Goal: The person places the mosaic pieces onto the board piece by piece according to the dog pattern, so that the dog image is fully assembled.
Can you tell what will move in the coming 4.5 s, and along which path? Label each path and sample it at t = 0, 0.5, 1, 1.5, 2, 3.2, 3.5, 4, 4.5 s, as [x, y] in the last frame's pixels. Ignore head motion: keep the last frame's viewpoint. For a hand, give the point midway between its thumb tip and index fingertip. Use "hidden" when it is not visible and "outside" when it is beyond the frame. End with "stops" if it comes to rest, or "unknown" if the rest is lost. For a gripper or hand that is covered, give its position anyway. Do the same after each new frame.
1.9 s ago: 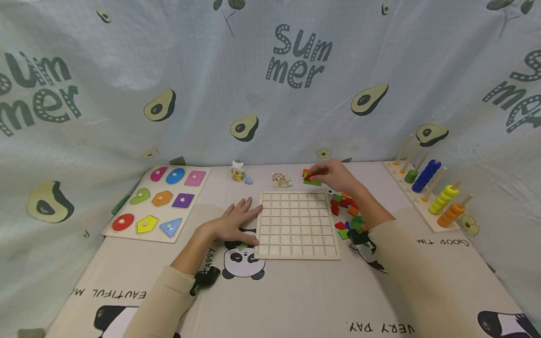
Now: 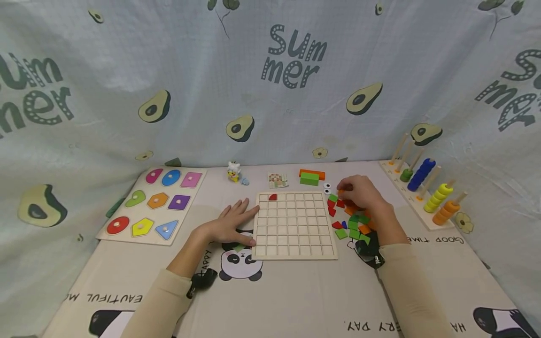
orange square mosaic piece: [341, 193] [285, 192] [280, 197] stops
red quarter-circle mosaic piece: hidden hidden hidden hidden [340, 201] [289, 195] stops
right hand: [333, 190] [280, 190] [275, 196] [301, 186] [332, 203] [283, 197] [283, 198] [293, 190] [343, 188]

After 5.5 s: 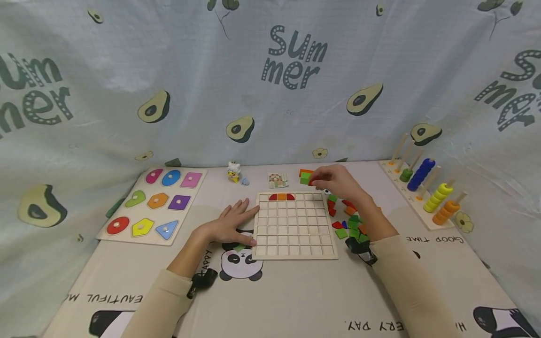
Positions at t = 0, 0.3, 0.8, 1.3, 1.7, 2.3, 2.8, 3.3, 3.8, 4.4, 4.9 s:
red quarter-circle mosaic piece: [314, 183] [272, 198] [263, 204] stops
white eye mosaic piece: [327, 186] [327, 186] [327, 186] [327, 186] [327, 186] [328, 185] [342, 191] [301, 191] [273, 202] stops
right hand: [308, 182] [271, 195] [258, 205] [269, 198] [319, 181] [325, 187] [337, 192] [297, 189] [267, 202] [267, 204] [315, 189]

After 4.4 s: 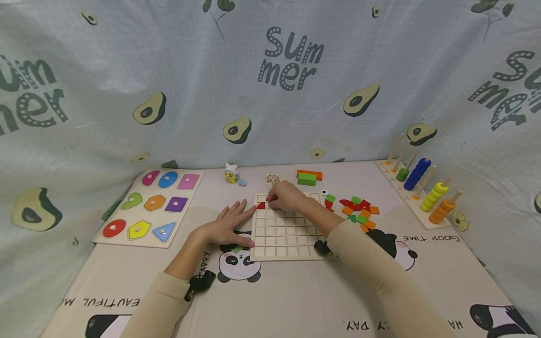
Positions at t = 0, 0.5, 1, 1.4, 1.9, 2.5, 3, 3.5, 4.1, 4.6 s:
red triangle mosaic piece: hidden hidden [368, 206] [367, 206] [365, 204] [295, 198] [278, 203] stops
right hand: [265, 205] [312, 189] [363, 206] [365, 209] [360, 204] [291, 198] [273, 205] [274, 207] [313, 181] [319, 192]

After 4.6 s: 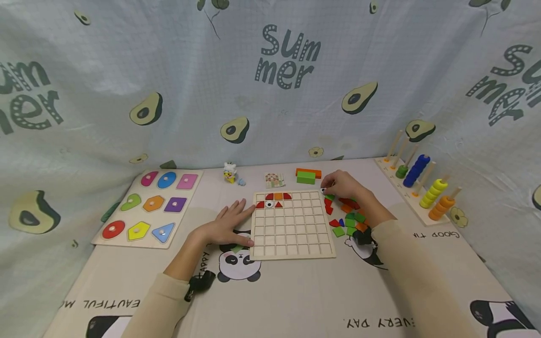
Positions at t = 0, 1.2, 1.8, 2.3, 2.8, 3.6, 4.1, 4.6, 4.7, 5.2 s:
white eye mosaic piece: [324, 190] [287, 202] stops
red quarter-circle mosaic piece: [328, 202] hidden hidden hidden hidden [328, 202] [329, 207] [313, 195] [304, 195] [298, 202]
right hand: [318, 191] [282, 202] [281, 204] [281, 205] [286, 199] [323, 201] [327, 204] [310, 195] [302, 195] [294, 202]

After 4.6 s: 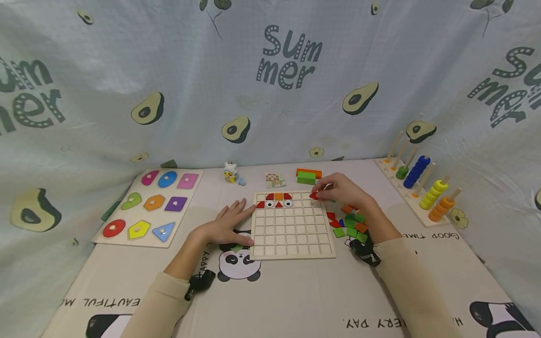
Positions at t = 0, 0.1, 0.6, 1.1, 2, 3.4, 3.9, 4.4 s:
red quarter-circle mosaic piece: [314, 195] [304, 195] [298, 202] stops
green square mosaic piece: hidden hidden hidden hidden [331, 197] [259, 212] stops
right hand: [311, 195] [302, 195] [294, 203] [292, 206] [325, 198] [256, 216] [272, 202] [331, 195]

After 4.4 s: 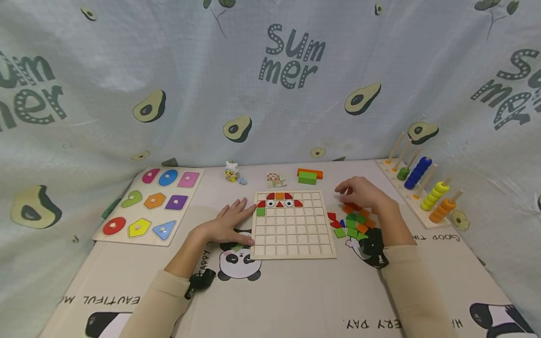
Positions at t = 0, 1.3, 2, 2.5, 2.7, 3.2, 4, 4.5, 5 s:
red quarter-circle mosaic piece: hidden [280, 203] [270, 211] stops
red quarter-circle mosaic piece: hidden [351, 208] [351, 208] [351, 208] [351, 207] [350, 206] [336, 196] [296, 202] [289, 211]
right hand: [332, 196] [276, 202] [266, 213] [278, 203] [302, 196] [342, 205] [330, 196] [292, 201] [284, 210]

